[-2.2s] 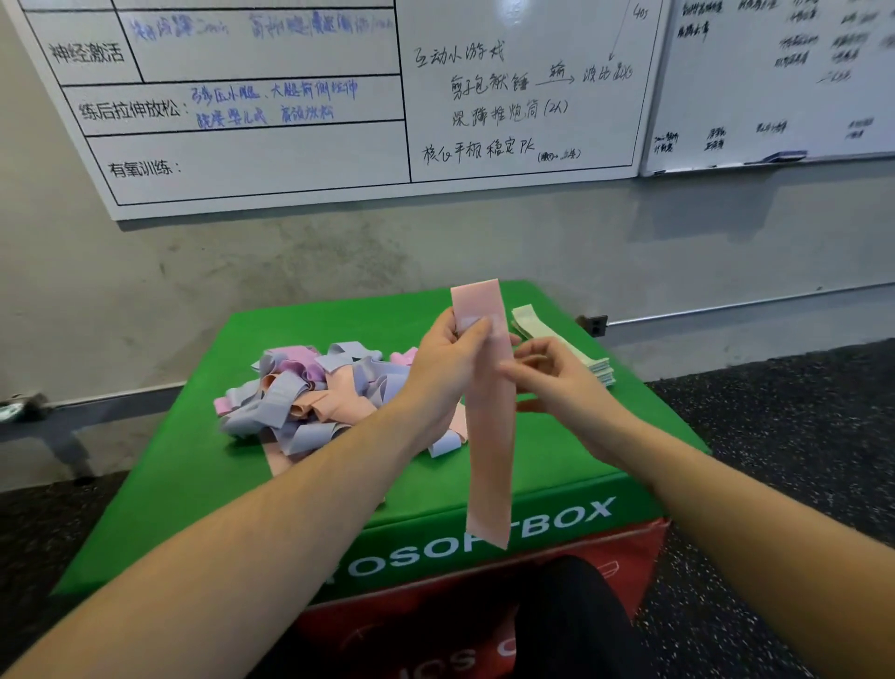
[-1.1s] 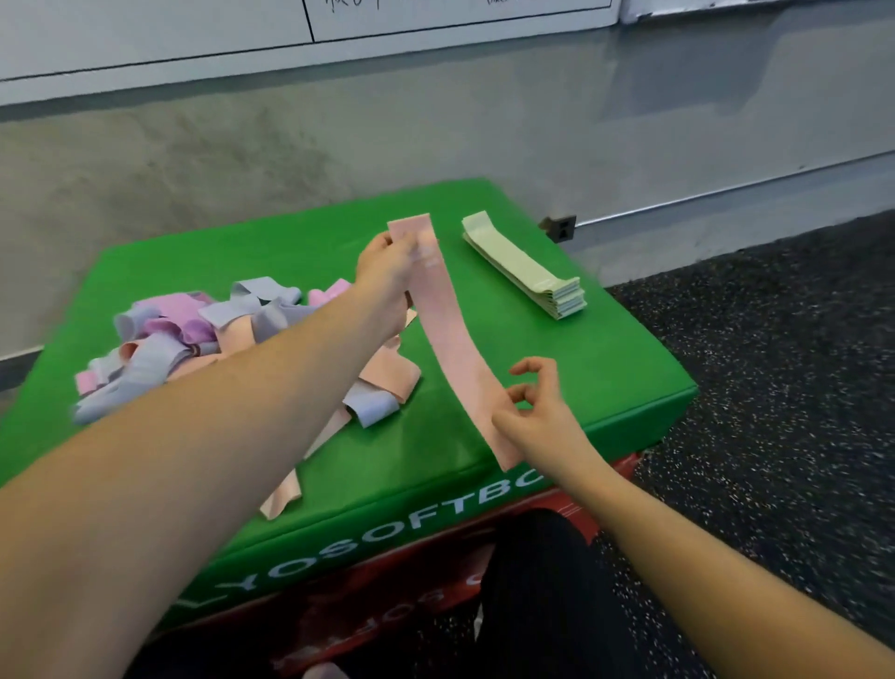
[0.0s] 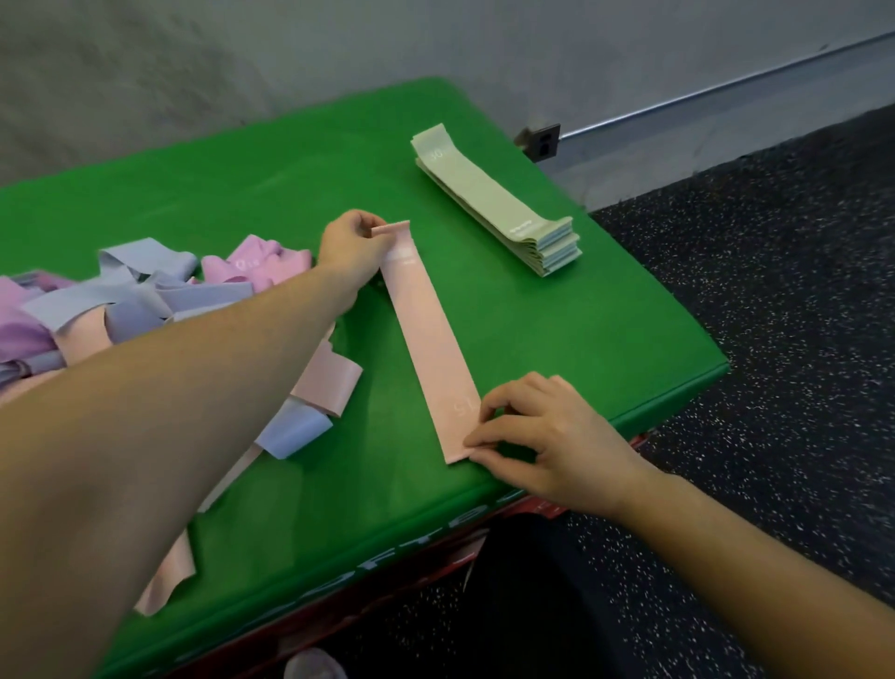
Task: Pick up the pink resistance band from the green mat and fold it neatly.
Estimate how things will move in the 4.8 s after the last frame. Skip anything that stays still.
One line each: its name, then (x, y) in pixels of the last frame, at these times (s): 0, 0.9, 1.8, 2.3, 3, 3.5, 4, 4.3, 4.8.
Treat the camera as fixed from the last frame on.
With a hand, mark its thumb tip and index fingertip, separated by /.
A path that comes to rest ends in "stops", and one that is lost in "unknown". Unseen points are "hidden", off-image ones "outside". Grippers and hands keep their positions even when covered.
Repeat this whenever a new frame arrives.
pink resistance band: (428, 340) outside stops
pink resistance band: (327, 379) (327, 379) (271, 380) (211, 485) (296, 419) (176, 552) outside outside outside
left hand: (390, 234)/(385, 228) (263, 358)/(270, 346) (257, 444)/(240, 403) (284, 477)/(250, 395) (180, 374)/(236, 375) (168, 535)/(150, 524) outside outside outside
right hand: (475, 452)/(469, 438) (467, 421)/(457, 412) (282, 401)/(281, 384) (241, 453)/(219, 476) (304, 315)/(295, 328) (222, 407)/(214, 420) outside/(156, 669) outside outside

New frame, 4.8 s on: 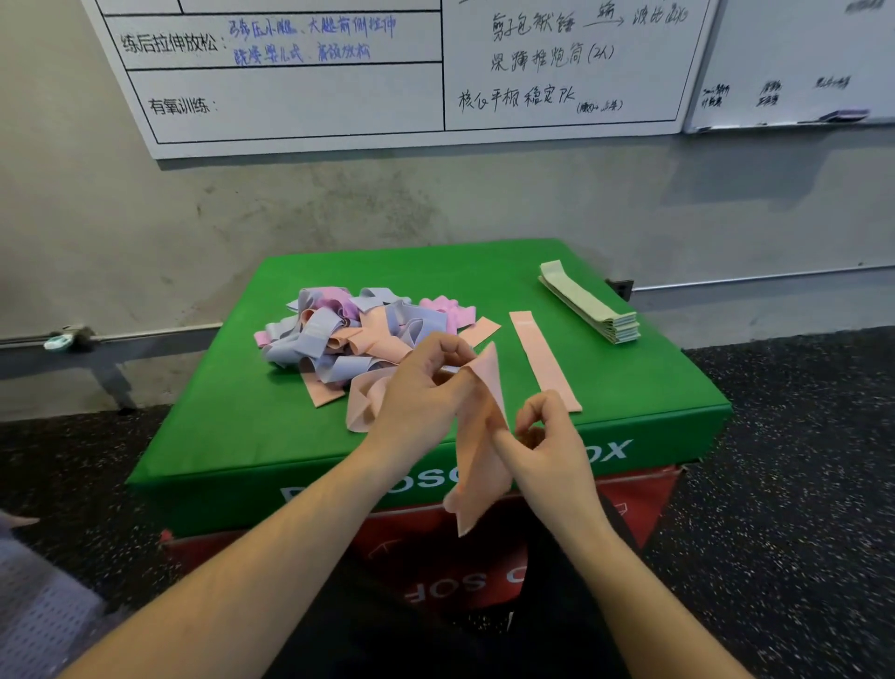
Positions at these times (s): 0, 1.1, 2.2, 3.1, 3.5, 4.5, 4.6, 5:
pink resistance band: (478, 437) (501, 438) (481, 417) (428, 428) (438, 423) (457, 402) (455, 415) (466, 405)
left hand: (482, 363)/(477, 361) (499, 372)/(508, 366) (431, 351)/(452, 359) (388, 337)/(395, 330) (372, 353)/(382, 343) (392, 335)/(403, 324) (395, 339)/(407, 330) (416, 329)/(418, 325)
right hand: (488, 422)/(518, 433) (506, 378)/(499, 382) (509, 426)/(510, 424) (494, 486)/(501, 477) (547, 447)/(526, 441) (539, 474)/(523, 467) (553, 474)/(539, 464) (527, 479)/(511, 475)

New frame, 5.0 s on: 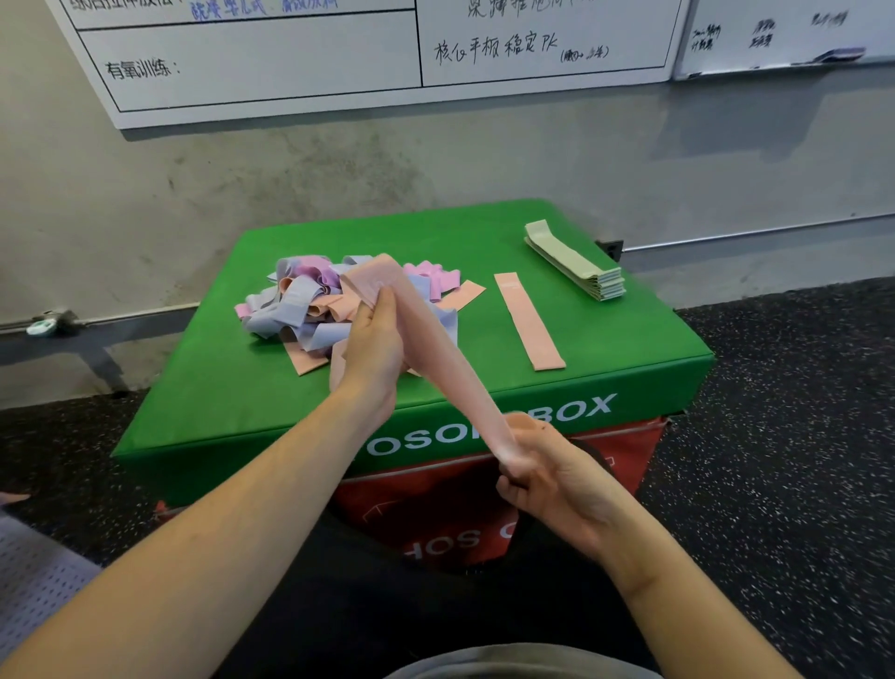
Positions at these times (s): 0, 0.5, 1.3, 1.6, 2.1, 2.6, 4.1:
pink resistance band: (443, 361) (458, 339) (493, 298) (517, 291) (526, 299) (526, 324) (532, 333)
left hand: (389, 286)/(393, 283) (394, 267)/(404, 265) (457, 250)/(456, 242) (481, 253)/(474, 239) (500, 263)/(496, 255) (504, 273)/(505, 263) (474, 280)/(478, 280)
right hand: (504, 428)/(491, 428) (528, 409)/(517, 383) (555, 373)/(529, 350) (564, 352)/(553, 339) (565, 342)/(561, 336) (552, 368)/(546, 363) (559, 341)/(554, 329)

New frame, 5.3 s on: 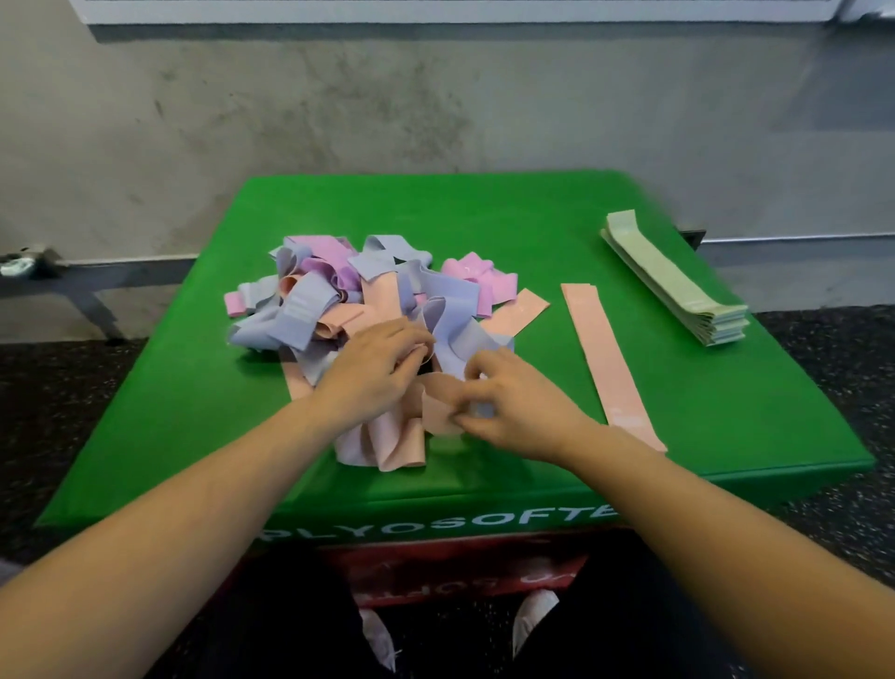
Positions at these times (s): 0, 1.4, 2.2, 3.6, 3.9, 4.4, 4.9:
pink resistance band: (406, 420) (535, 398) (627, 491) (667, 605) (642, 582) (619, 439) (617, 410)
left hand: (419, 349)/(431, 346) (507, 340)/(529, 345) (618, 423)/(637, 423) (658, 480)/(597, 464) (644, 481)/(661, 471) (620, 378)/(632, 348) (586, 303)/(600, 302)
right hand: (455, 413)/(460, 412) (583, 325)/(572, 329) (665, 378)/(659, 402) (691, 462)/(678, 457) (703, 429)/(703, 438) (648, 446)/(614, 434) (644, 466)/(661, 437)

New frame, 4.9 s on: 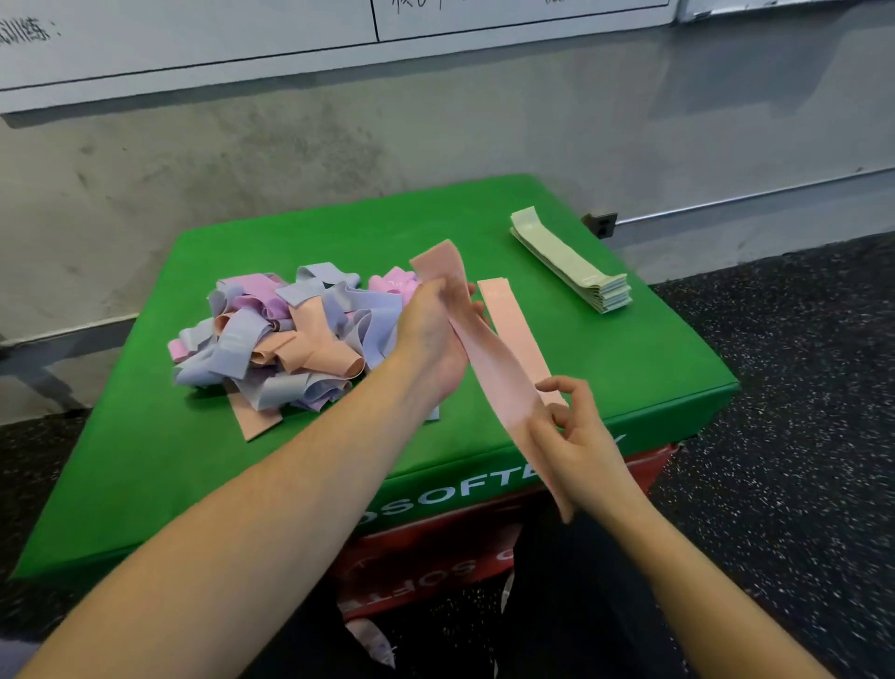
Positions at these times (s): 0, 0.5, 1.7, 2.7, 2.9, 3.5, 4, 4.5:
pink resistance band: (496, 375) (522, 327) (520, 345) (515, 339) stops
left hand: (461, 294)/(467, 290) (478, 262)/(482, 252) (489, 283)/(490, 268) (475, 301)/(478, 296) (432, 327)/(439, 321) (279, 412)/(286, 393) (309, 398)/(310, 362) (316, 392)/(308, 363)
right hand: (528, 417)/(534, 390) (574, 396)/(557, 386) (554, 405)/(546, 396) (549, 404)/(546, 384) (523, 407)/(518, 390) (381, 401)/(367, 390) (326, 379)/(320, 352) (354, 398)/(367, 397)

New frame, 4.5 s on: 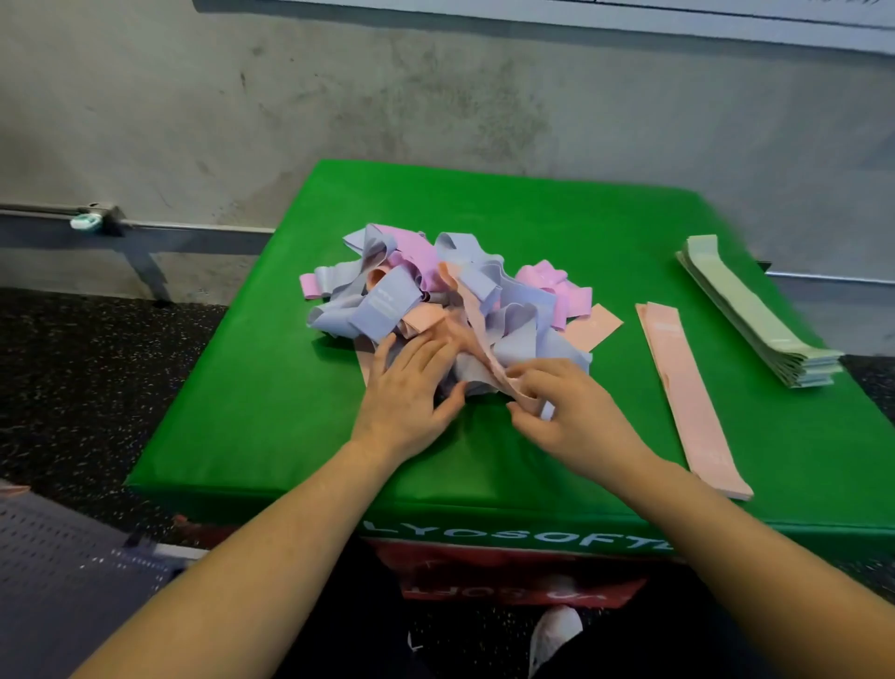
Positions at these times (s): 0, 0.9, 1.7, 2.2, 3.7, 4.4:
pink resistance band: (478, 336) (554, 445) (684, 548) (635, 561) (645, 533) (688, 540)
left hand: (460, 383)/(455, 347) (478, 411)/(467, 398) (647, 504)/(639, 503) (664, 460)/(647, 466) (638, 454)/(674, 486) (702, 487)/(740, 491)
right hand: (514, 408)/(535, 415) (603, 407)/(590, 441) (740, 463)/(732, 473) (697, 550)/(683, 543) (715, 521)/(707, 493) (726, 486)/(754, 491)

